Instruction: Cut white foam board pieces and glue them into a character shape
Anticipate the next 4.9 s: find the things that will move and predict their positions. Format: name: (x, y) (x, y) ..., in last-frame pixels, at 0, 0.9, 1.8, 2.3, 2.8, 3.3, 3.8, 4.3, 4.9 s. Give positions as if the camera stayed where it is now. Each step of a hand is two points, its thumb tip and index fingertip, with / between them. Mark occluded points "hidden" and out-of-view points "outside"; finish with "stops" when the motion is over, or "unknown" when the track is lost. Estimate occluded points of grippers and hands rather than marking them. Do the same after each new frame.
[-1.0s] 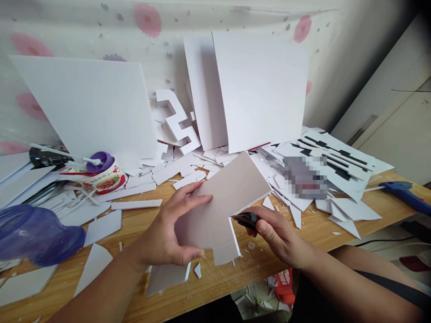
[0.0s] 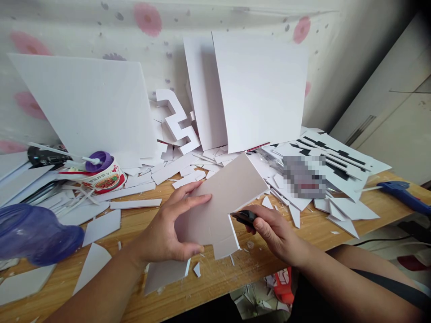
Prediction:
notched white foam board piece: (209, 215) (202, 211) (203, 208) (219, 243) (224, 243) (217, 248) (199, 240) (197, 244) (203, 241)
black utility knife: (246, 218) (259, 218) (257, 216) (263, 214) (263, 215) (264, 212) (289, 202) (278, 221) (258, 235)
left hand: (204, 251)/(209, 198) (204, 221)/(206, 188) (207, 216)/(204, 187) (197, 200)/(200, 186) (202, 197)/(203, 197) (206, 209)/(211, 198) (200, 219)/(203, 203) (198, 204)/(206, 195) (205, 242)/(237, 244)
right hand: (253, 221)/(240, 225) (243, 219)/(239, 215) (239, 211)/(240, 209) (248, 204)/(253, 204) (245, 209)/(245, 205) (251, 200)/(255, 203) (285, 198)/(280, 195) (281, 230)/(264, 220) (265, 233)/(253, 227)

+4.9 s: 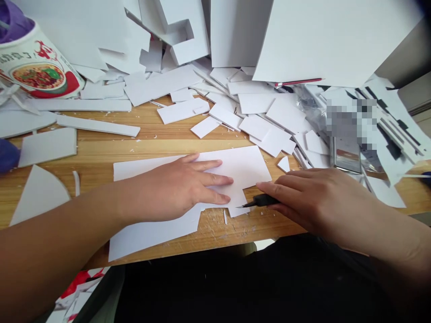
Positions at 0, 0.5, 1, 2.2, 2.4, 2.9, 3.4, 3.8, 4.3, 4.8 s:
notched white foam board piece: (189, 193) (187, 197) (186, 197) (182, 201) (181, 201) (176, 199) (175, 200) (189, 196) (199, 193) (204, 200)
black utility knife: (264, 200) (252, 202) (251, 203) (293, 190) (287, 202) (248, 223) (240, 199) (288, 140) (297, 159) (316, 165)
small rectangular foam offcut: hidden hidden (239, 212) (239, 212) (239, 212) (237, 214) (262, 207) (297, 196) stops
left hand: (192, 195)/(233, 204) (195, 196)/(233, 207) (196, 190)/(229, 205) (194, 192)/(227, 196) (204, 189)/(215, 153) (203, 179)/(203, 151) (201, 173)/(200, 159) (193, 142)/(196, 129) (190, 147)/(204, 141) (199, 159)/(212, 144)
right hand: (275, 201)/(259, 190) (277, 200)/(263, 201) (278, 204)/(265, 206) (297, 195)/(282, 187) (286, 209)/(273, 198) (258, 220)/(250, 215) (244, 206)/(247, 203) (263, 158)/(264, 130) (304, 198)/(258, 140) (317, 224)/(268, 140)

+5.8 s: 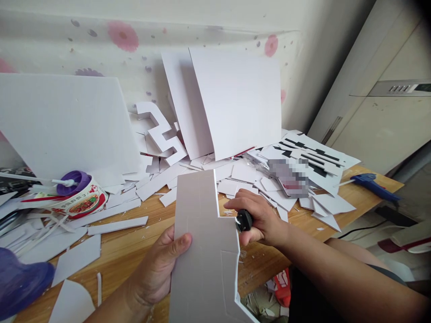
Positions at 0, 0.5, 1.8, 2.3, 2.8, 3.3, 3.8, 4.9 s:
notched white foam board piece: (203, 251) (197, 250) (162, 202) (185, 271) (188, 250) (191, 271) (194, 271) (196, 267)
black utility knife: (244, 220) (251, 208) (274, 189) (269, 233) (272, 196) (267, 230) (276, 209) (267, 246)
left hand: (194, 236)/(204, 224) (186, 219)/(192, 213) (157, 195)/(154, 195) (202, 243)/(220, 232) (191, 224)/(191, 216) (198, 254)/(205, 224) (211, 285)/(222, 250) (215, 284)/(224, 248)
right hand: (244, 252)/(227, 212) (235, 205)/(230, 204) (255, 184)/(251, 186) (237, 212)/(242, 217) (259, 181)/(263, 179) (257, 218)/(247, 200) (260, 215)/(257, 204) (244, 246)/(229, 232)

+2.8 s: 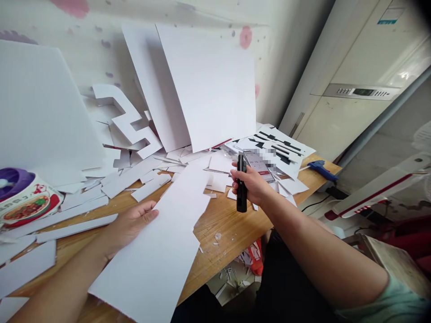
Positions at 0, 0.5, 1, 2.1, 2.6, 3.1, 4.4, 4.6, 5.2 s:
notched white foam board piece: (162, 242) (166, 261) (169, 261) (172, 257) (171, 262) (171, 263) (171, 268) (172, 268) (211, 254)
black utility knife: (242, 183) (236, 213) (243, 193) (235, 226) (235, 231) (238, 235) (233, 200) (235, 209) (265, 185)
left hand: (164, 216)/(165, 209) (172, 244)/(180, 216) (186, 270)/(198, 237) (191, 269)/(199, 235) (187, 271)/(199, 235) (187, 270)/(199, 237) (177, 254)/(180, 214) (176, 251)/(187, 221) (157, 284)/(152, 279)
right hand: (230, 170)/(235, 168) (228, 204)/(219, 188) (230, 201)/(228, 191) (217, 230)/(203, 219) (217, 232)/(198, 223) (221, 234)/(201, 225) (217, 207)/(214, 199) (220, 217)/(215, 208) (250, 185)/(246, 180)

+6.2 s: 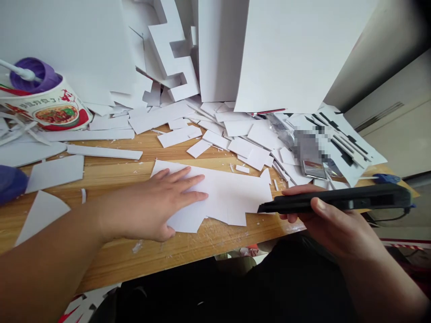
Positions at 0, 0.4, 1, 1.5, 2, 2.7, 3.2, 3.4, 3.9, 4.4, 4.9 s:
notched white foam board piece: (209, 196) (201, 196) (193, 198) (193, 198) stops
black utility knife: (331, 200) (265, 197) (253, 195) (253, 195) (257, 202) (255, 199) (255, 194) (255, 196) (258, 200) (260, 202) (261, 202)
left hand: (166, 229)/(203, 199) (190, 218)/(204, 183) (188, 221)/(204, 190) (189, 221)/(204, 187) (187, 219)/(204, 188) (186, 214)/(206, 191) (185, 217)/(205, 193) (184, 217)/(206, 194) (187, 214)/(206, 193) stops
right hand: (311, 199)/(289, 191) (230, 208)/(218, 195) (223, 206)/(214, 196) (223, 207)/(214, 198) (215, 214)/(209, 207) (221, 217)/(211, 204) (221, 212)/(210, 202) (222, 214)/(209, 202) (222, 219)/(207, 205) (227, 217)/(214, 205) (223, 220)/(208, 208)

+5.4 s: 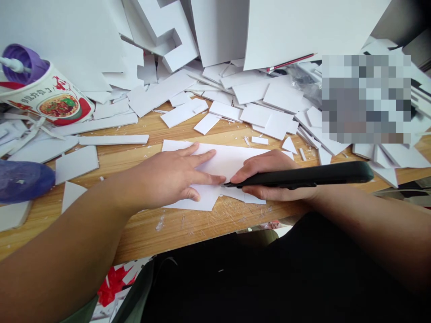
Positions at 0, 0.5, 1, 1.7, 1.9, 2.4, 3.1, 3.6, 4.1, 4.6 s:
notched white foam board piece: (212, 172) (213, 171) (216, 172) (222, 174) (219, 175) (201, 182) (209, 193) stops
black utility knife: (299, 178) (305, 177) (323, 176) (400, 128) (382, 182) (393, 147) (317, 204) (314, 209) (313, 211) (313, 222)
left hand: (200, 194)/(220, 177) (194, 190)/(219, 187) (197, 191)/(219, 186) (201, 194)/(219, 173) (204, 182)/(210, 150) (198, 159)/(184, 156) (218, 206)/(231, 175) (217, 204)/(235, 178) stops
right hand: (250, 193)/(233, 185) (257, 193)/(240, 185) (267, 193)/(249, 189) (331, 145)/(328, 134) (318, 203)/(303, 195) (323, 154)/(316, 142) (257, 195)/(247, 185) (255, 198)/(242, 189) (254, 198)/(241, 190) (253, 199)/(242, 193)

